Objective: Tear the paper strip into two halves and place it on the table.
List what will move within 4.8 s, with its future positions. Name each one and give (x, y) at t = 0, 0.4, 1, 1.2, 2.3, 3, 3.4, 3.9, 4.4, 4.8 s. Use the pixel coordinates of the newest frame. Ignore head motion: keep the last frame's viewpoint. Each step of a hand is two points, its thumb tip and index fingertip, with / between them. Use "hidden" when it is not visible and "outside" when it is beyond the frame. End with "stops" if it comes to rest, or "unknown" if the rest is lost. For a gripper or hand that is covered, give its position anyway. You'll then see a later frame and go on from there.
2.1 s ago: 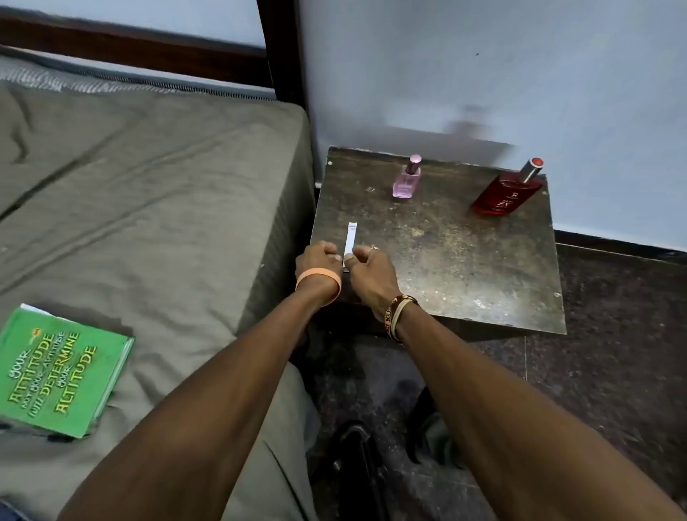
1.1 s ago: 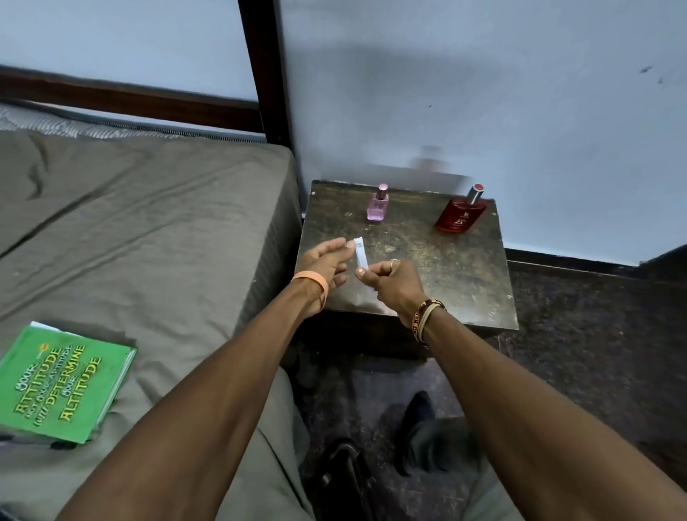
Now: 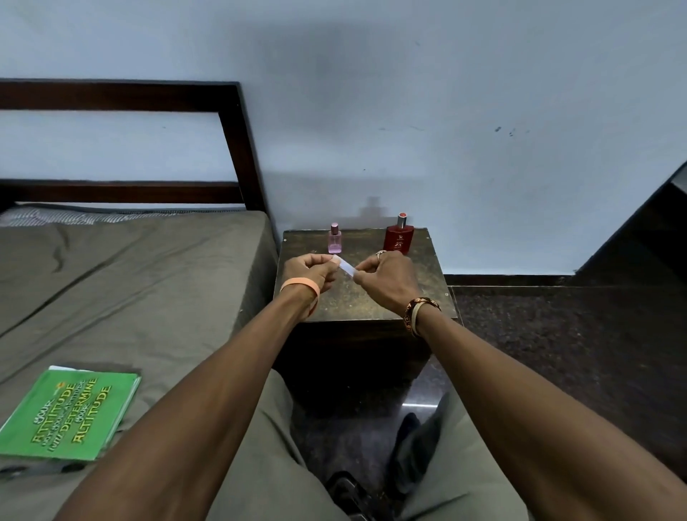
white paper strip: (347, 267) (345, 268) hidden hidden (311, 305) stops
white paper strip: hidden hidden hidden hidden (336, 298) (352, 294) (368, 281) stops
left hand: (337, 261)/(336, 262) (341, 266)/(339, 265) (339, 270)/(341, 270) (336, 275)/(337, 275) (304, 286)/(304, 286) (332, 274)/(331, 276) (366, 279)/(365, 280) (368, 281)/(367, 281) (362, 281)/(360, 281) (359, 273)/(353, 268)
right hand: (355, 272)/(354, 275) (342, 270)/(347, 274) (334, 271)/(341, 281) (333, 274)/(339, 283) (334, 292)/(333, 287) (352, 293)/(354, 285) (364, 294)/(372, 285) (372, 300)/(378, 293) (359, 297)/(369, 293) (372, 289)/(376, 289)

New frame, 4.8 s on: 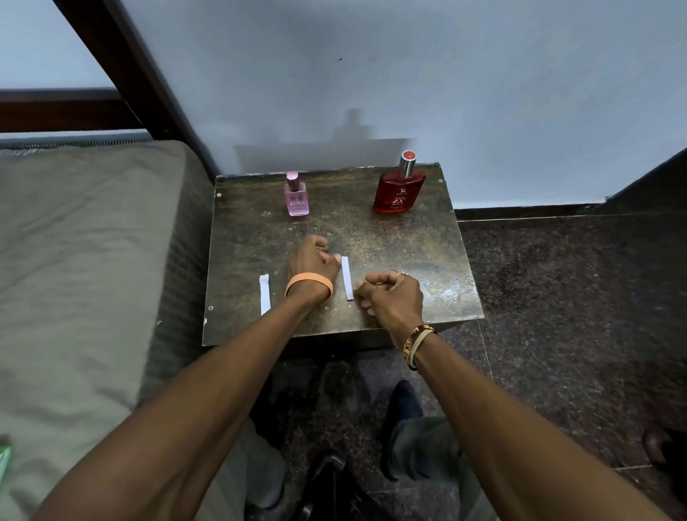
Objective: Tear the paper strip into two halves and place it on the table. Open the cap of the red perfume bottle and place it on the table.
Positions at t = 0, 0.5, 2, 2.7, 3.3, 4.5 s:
red perfume bottle: (398, 192) (398, 192) (451, 269) (455, 273) (454, 277) (454, 279)
silver perfume cap with red top: (407, 163) (407, 163) (468, 251) (474, 256) stops
left hand: (337, 254)/(328, 246) (379, 196)/(370, 171) (434, 266)/(450, 235) (472, 266)/(481, 238) (471, 264)/(473, 248) (462, 267)/(480, 240)
right hand: (358, 284)/(365, 284) (397, 208)/(435, 166) (448, 280)/(462, 261) (455, 277)/(456, 270) (455, 275)/(457, 278) (458, 279)/(458, 279)

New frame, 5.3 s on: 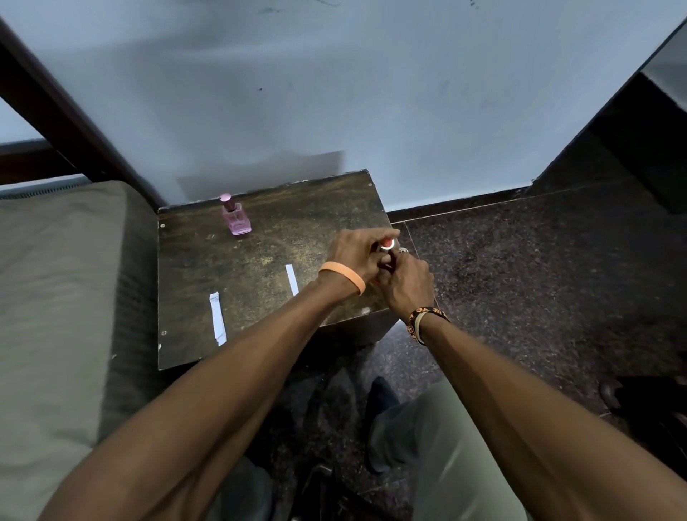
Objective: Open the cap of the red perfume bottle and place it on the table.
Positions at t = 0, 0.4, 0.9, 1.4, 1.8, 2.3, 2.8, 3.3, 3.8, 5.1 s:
red perfume bottle: (384, 269) (382, 268) (380, 268) (383, 267) (381, 265) (378, 271) (375, 272) (376, 271) (374, 268) (370, 266)
silver perfume cap with red top: (386, 245) (386, 243) (385, 243) (386, 247) (385, 245) (383, 245) (381, 243) (380, 244) (380, 245) (373, 243)
left hand: (384, 256)/(395, 231) (381, 256)/(392, 230) (387, 254)/(387, 231) (384, 262)/(394, 231) (386, 260)/(390, 225) (377, 254)/(390, 235) (383, 257)/(384, 236) (381, 259)/(385, 229) (376, 257)/(385, 226) (367, 258)/(379, 229)
right hand: (383, 267)/(384, 268) (382, 268)/(385, 268) (374, 266)/(383, 267) (381, 268)/(385, 268) (380, 268)/(385, 270) (376, 267)/(382, 269) (372, 267)/(380, 267) (375, 269)/(381, 270) (375, 270)/(379, 271) (368, 266)/(374, 267)

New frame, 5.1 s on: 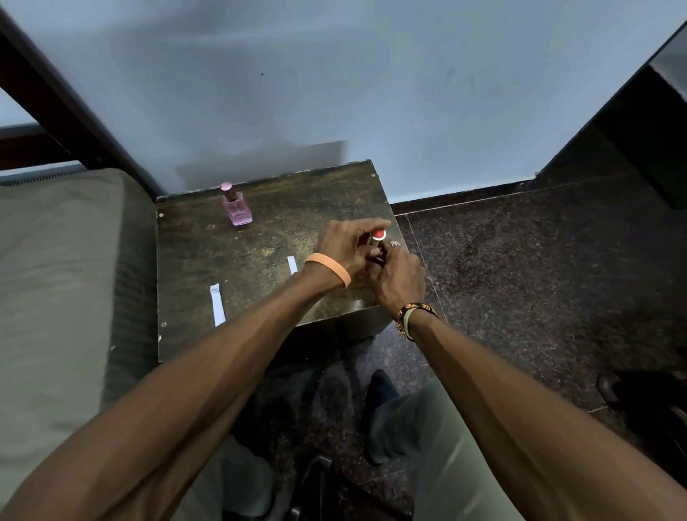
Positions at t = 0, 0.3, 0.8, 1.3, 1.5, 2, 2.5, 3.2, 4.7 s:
silver perfume cap with red top: (378, 235) (378, 238) (377, 235) (375, 236) (373, 228) (367, 226) (272, 216) (174, 260) (182, 265)
left hand: (372, 251)/(385, 222) (373, 249)/(384, 221) (370, 248)/(382, 218) (376, 245)/(379, 225) (381, 242)/(374, 219) (374, 246)/(372, 211) (285, 232)/(276, 202) (187, 267)/(183, 254) (295, 258)/(293, 259)
right hand: (372, 259)/(379, 260) (375, 263)/(379, 261) (368, 260)/(377, 261) (369, 262)/(376, 260) (363, 261)/(374, 258) (353, 265)/(371, 248) (283, 231)/(267, 211) (182, 268)/(167, 264) (295, 268)/(297, 266)

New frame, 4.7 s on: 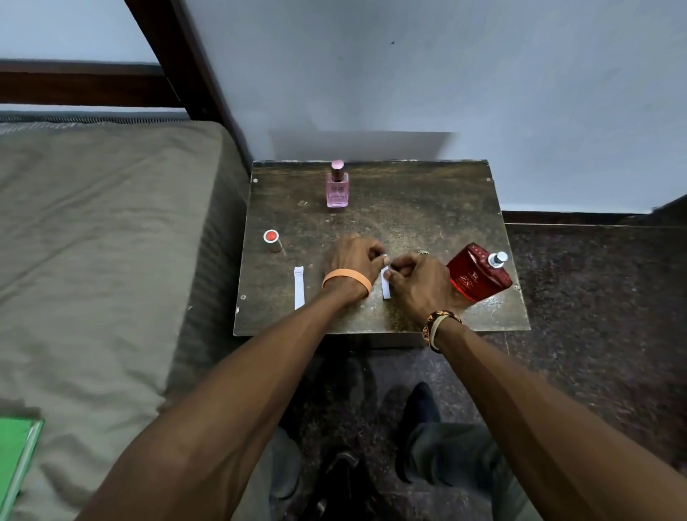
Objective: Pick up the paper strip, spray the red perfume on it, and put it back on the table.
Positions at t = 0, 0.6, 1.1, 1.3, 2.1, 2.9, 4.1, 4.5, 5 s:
white paper strip: (385, 279) (385, 276) (386, 279) (391, 262) (432, 244) (432, 280) (520, 276) (539, 284) (535, 287)
red perfume bottle: (478, 274) (478, 274) (478, 274) (478, 274) (478, 274) (471, 269) outside hidden outside
left hand: (389, 257)/(385, 256) (387, 262)/(383, 250) (383, 255)/(382, 255) (385, 255)/(385, 256) (428, 208)/(430, 214) (433, 247)/(433, 253) (545, 181)/(559, 196) (576, 171)/(584, 187) (558, 181)/(572, 193)
right hand: (388, 269)/(390, 266) (386, 276)/(392, 265) (387, 276)/(393, 263) (384, 260)/(391, 263) (459, 224)/(480, 209) (463, 270)/(476, 253) unknown

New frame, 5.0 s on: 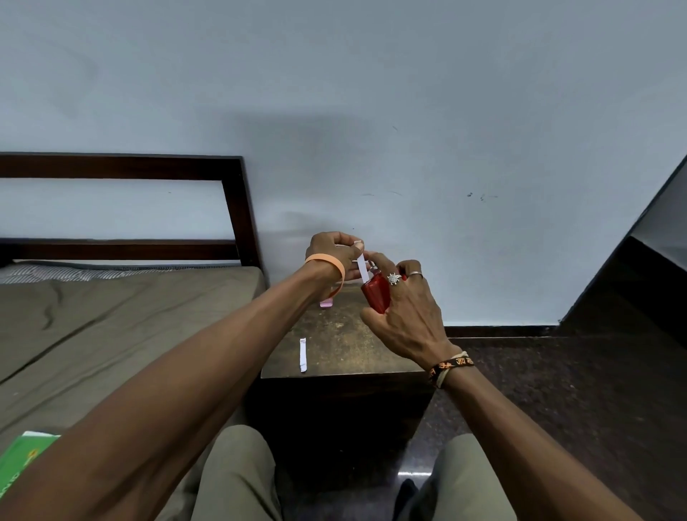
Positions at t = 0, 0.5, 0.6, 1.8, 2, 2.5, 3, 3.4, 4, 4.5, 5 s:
white paper strip: (363, 267) (355, 267) (354, 267) (356, 279) (356, 277) (354, 276) (355, 274) (349, 289) (376, 338) (393, 322) (398, 319)
red perfume bottle: (377, 293) (375, 310) (374, 307) (372, 290) (368, 282) (372, 312) (368, 288) (381, 296) (391, 329) (406, 315) (409, 317)
left hand: (361, 248)/(359, 247) (351, 246)/(351, 246) (350, 246)/(350, 247) (355, 257)/(354, 257) (355, 256)/(354, 257) (350, 257)/(349, 258) (355, 260)/(353, 260) (349, 267)/(348, 267) (378, 319)/(380, 319) (392, 307)/(394, 306) (398, 305)/(400, 303)
right hand: (365, 307)/(370, 252) (362, 327)/(367, 273) (362, 323)/(368, 269) (360, 306)/(367, 254) (359, 296)/(364, 247) (359, 329)/(364, 275) (356, 302)/(362, 255) (360, 310)/(391, 262) (376, 347)/(388, 314) (401, 327)/(395, 313) (401, 328)/(401, 310)

